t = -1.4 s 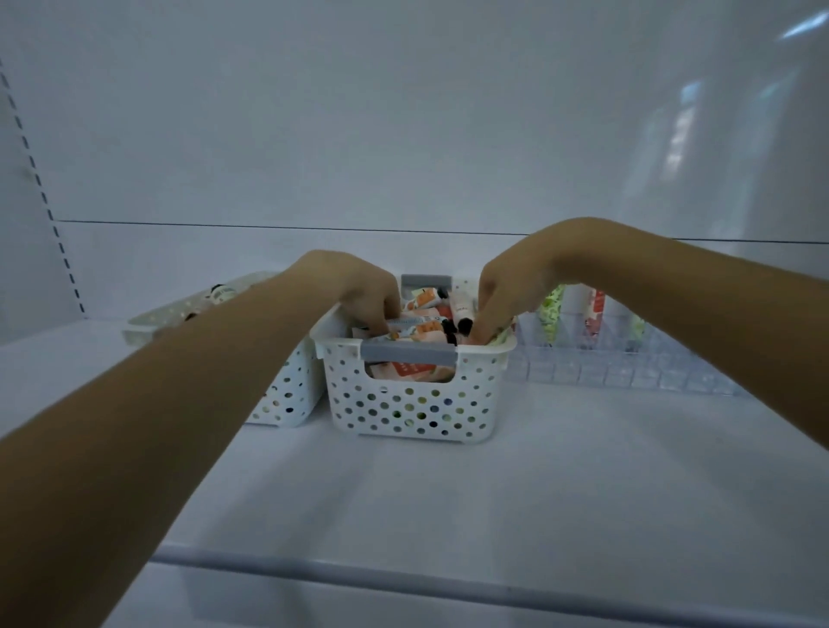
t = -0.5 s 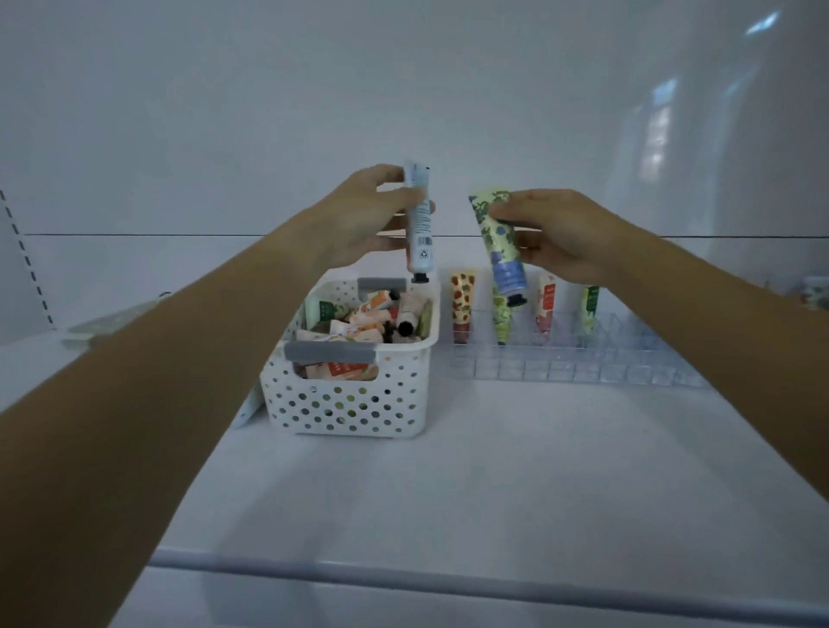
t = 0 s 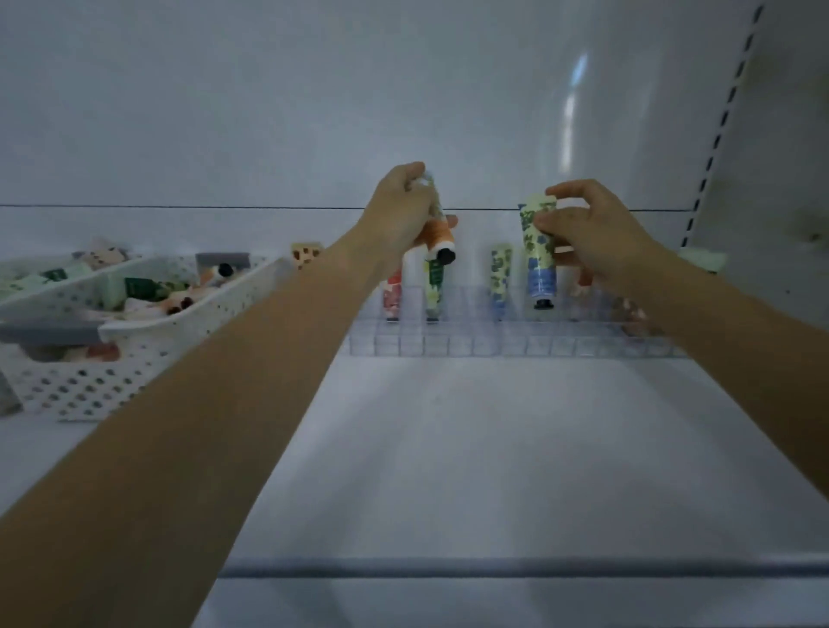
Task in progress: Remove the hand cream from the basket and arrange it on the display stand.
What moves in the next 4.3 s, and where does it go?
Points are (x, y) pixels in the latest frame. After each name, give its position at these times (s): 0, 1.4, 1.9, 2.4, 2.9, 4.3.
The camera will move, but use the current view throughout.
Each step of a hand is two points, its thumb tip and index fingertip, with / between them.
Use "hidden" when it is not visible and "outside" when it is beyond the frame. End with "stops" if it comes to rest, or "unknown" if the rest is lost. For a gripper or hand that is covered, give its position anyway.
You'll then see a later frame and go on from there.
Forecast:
light blue and orange fruit-print tube: (437, 228) (487, 310) (548, 316) (679, 260) (685, 278) hidden
green and blue blueberry-print tube: (540, 253) (518, 274) stops
left hand: (429, 196)/(424, 170) (471, 289)/(480, 270) (539, 287)/(549, 266) (544, 344)/(543, 314) (542, 349)/(543, 318) (172, 241)/(185, 216)
right hand: (530, 213)/(543, 195) (529, 272)/(515, 232) (532, 308)/(539, 253) (660, 269)/(700, 210) (680, 284)/(705, 230) (226, 232)/(244, 251)

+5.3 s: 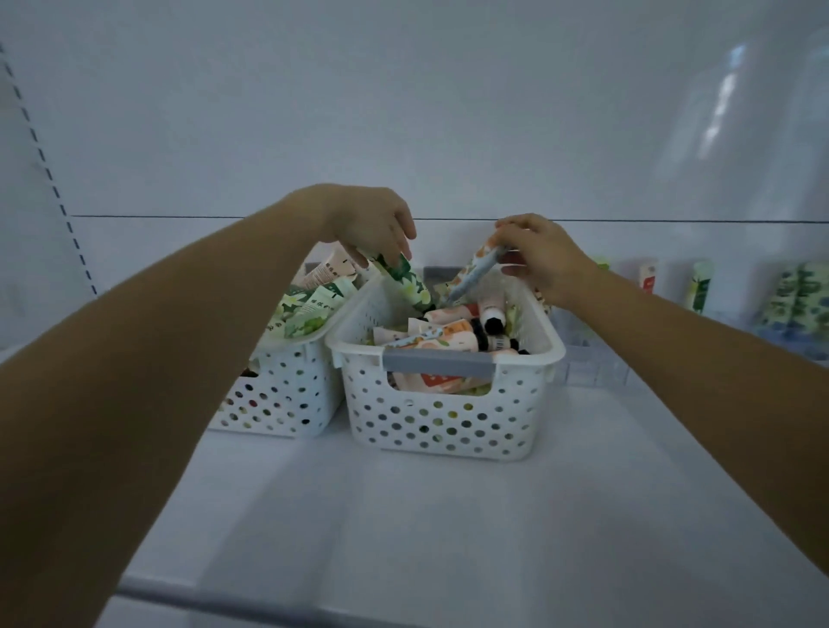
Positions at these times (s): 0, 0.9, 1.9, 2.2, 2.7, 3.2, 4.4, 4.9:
green floral tube with dark label: (407, 282) (816, 276) outside outside outside outside outside outside
light blue and orange fruit-print tube: (474, 271) outside outside outside outside outside stops
left hand: (402, 261)/(414, 237) (810, 221)/(801, 217) outside outside outside (826, 271)/outside outside outside
right hand: (489, 237)/(490, 230) outside outside outside outside outside outside outside

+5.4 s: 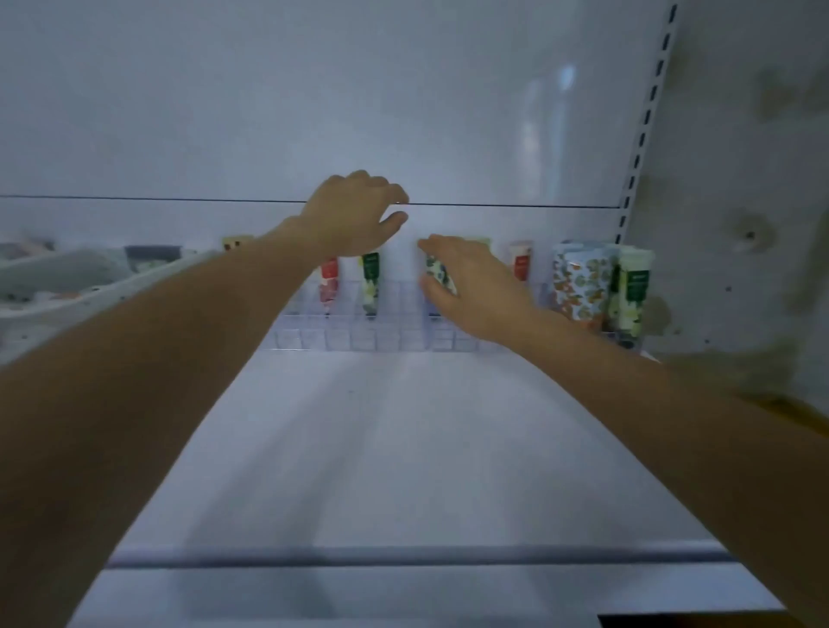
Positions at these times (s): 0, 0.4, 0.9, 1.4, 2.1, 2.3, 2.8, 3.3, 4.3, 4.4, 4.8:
peach tube with red label: hidden hidden hidden (126, 285) (137, 192) (223, 191) (431, 251) (453, 266) (463, 270) (469, 271) (489, 273)
peach tube with red label: hidden hidden hidden (145, 265) (219, 199) (298, 214) (499, 258) (531, 249) (530, 274) hidden hidden
left hand: (405, 208)/(405, 188) (94, 197)/(104, 186) (89, 276)/(106, 271) (115, 286)/(125, 285) (134, 203)/(146, 207) (229, 199)/(221, 192) (437, 260)/(433, 249) (459, 268)/(442, 247) (470, 274)/(453, 251) (475, 274)/(460, 252) (493, 283)/(486, 267)
right hand: (420, 276)/(419, 237) (155, 249)/(159, 224) (117, 291)/(117, 274) (121, 286)/(142, 260) (211, 184)/(209, 204) (286, 199)/(287, 221) (496, 238)/(510, 195) (523, 243)/(527, 210) (535, 248)/(531, 224) (505, 231)/(505, 202) (476, 257)/(497, 224)

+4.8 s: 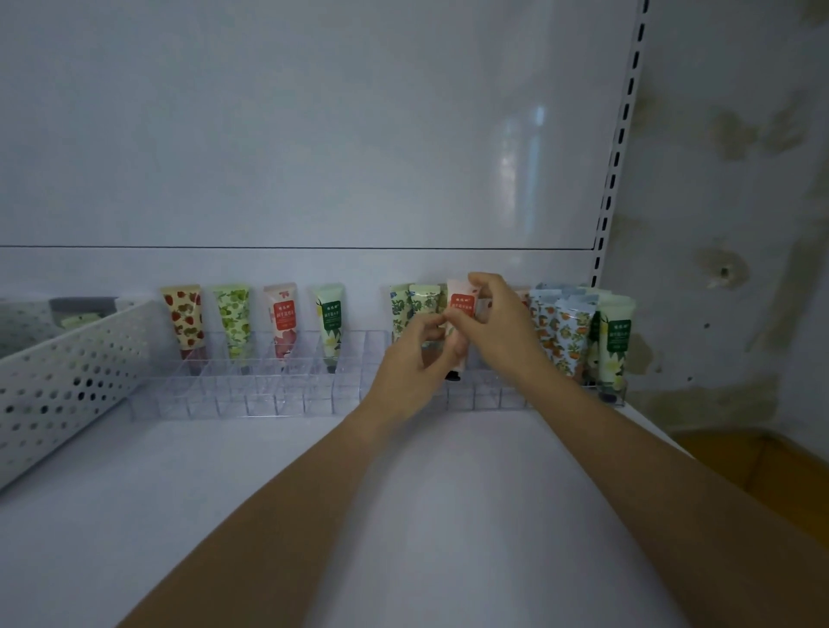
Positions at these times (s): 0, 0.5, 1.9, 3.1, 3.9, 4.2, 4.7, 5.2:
peach tube with red label: (460, 324) (501, 319) hidden hidden hidden hidden hidden hidden
peach tube with red label: hidden hidden hidden (173, 254) (495, 343) (488, 338) (495, 376) (555, 301)
light blue and orange fruit-print tube: hidden hidden outside (306, 276) (625, 320) (589, 342) (589, 317) (589, 317)
left hand: (464, 336)/(456, 318) (467, 390)/(461, 349) outside (175, 201)/(157, 199) (485, 316)/(488, 315) (476, 319)/(489, 314) (487, 357)/(497, 355) (493, 381)/(478, 345)
right hand: (445, 306)/(467, 269) (494, 315)/(502, 269) outside (309, 258)/(294, 280) (619, 309)/(635, 309) (581, 347)/(598, 329) (541, 344)/(540, 311) (578, 270)/(581, 251)

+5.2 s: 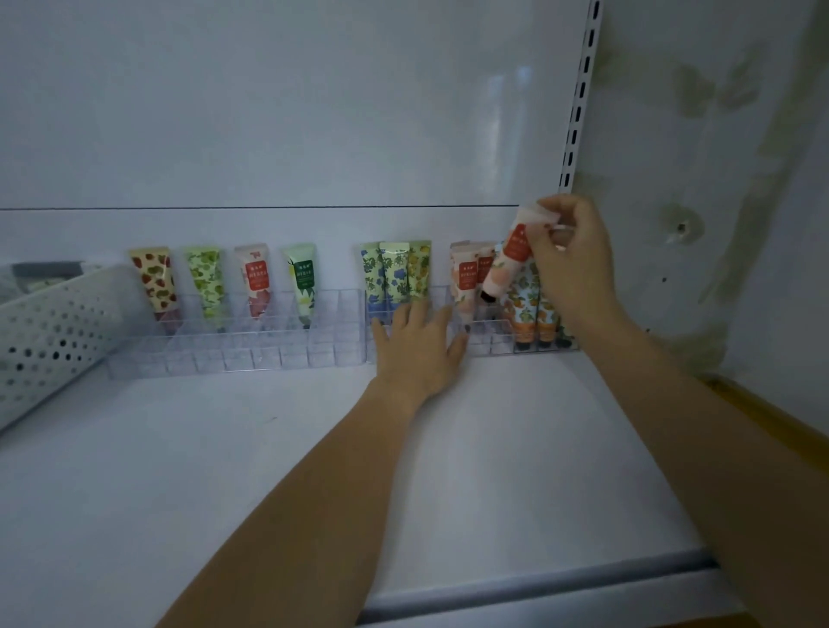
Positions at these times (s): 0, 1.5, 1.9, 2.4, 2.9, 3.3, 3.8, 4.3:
peach tube with red label: hidden hidden hidden outside outside outside (170, 220) (334, 288)
green and blue blueberry-print tube: hidden hidden outside (39, 297) (44, 304) (70, 238) (335, 256) (419, 259)
left hand: (460, 331)/(446, 299) (147, 232)/(156, 225) outside outside outside outside (235, 147)/(183, 171) (331, 274)/(330, 254)
right hand: (535, 220)/(538, 202) (261, 262)/(266, 243) outside/(5, 274) (39, 314)/(59, 288) (5, 299)/(33, 273) (64, 215)/(48, 223) (311, 230)/(312, 241) (412, 230)/(432, 223)

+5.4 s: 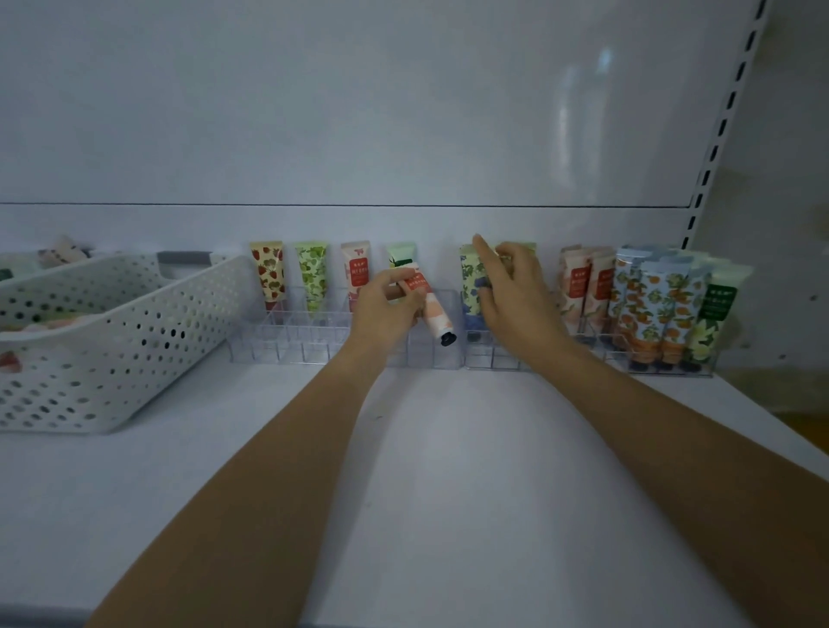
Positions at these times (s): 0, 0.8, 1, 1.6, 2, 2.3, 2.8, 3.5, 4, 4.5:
peach tube with red label: (429, 304) (586, 256) (586, 271) (576, 290) (581, 297) stops
pale green tube: hidden hidden hidden hidden hidden hidden hidden (172, 312) (135, 248) (237, 174)
peach tube with red label: (72, 325) (72, 325) (72, 325) (72, 325) (72, 325) (72, 325) (72, 325) (52, 331) (78, 258) (325, 249)
left hand: (418, 288)/(414, 271) (449, 332)/(460, 318) (449, 333)/(459, 320) (448, 333)/(458, 320) (407, 252)/(414, 240) (225, 201)/(236, 200) (117, 272)/(138, 267) (163, 307)/(193, 303) (132, 256)/(133, 246) (233, 146)/(245, 134)
right hand: (485, 286)/(478, 233) (574, 268)/(597, 207) (570, 280)/(603, 210) (565, 296)/(599, 228) (454, 317)/(454, 269) (300, 298)/(299, 256) (112, 293)/(125, 288) (83, 328)/(61, 317) (87, 234)/(86, 221) (326, 243)/(300, 217)

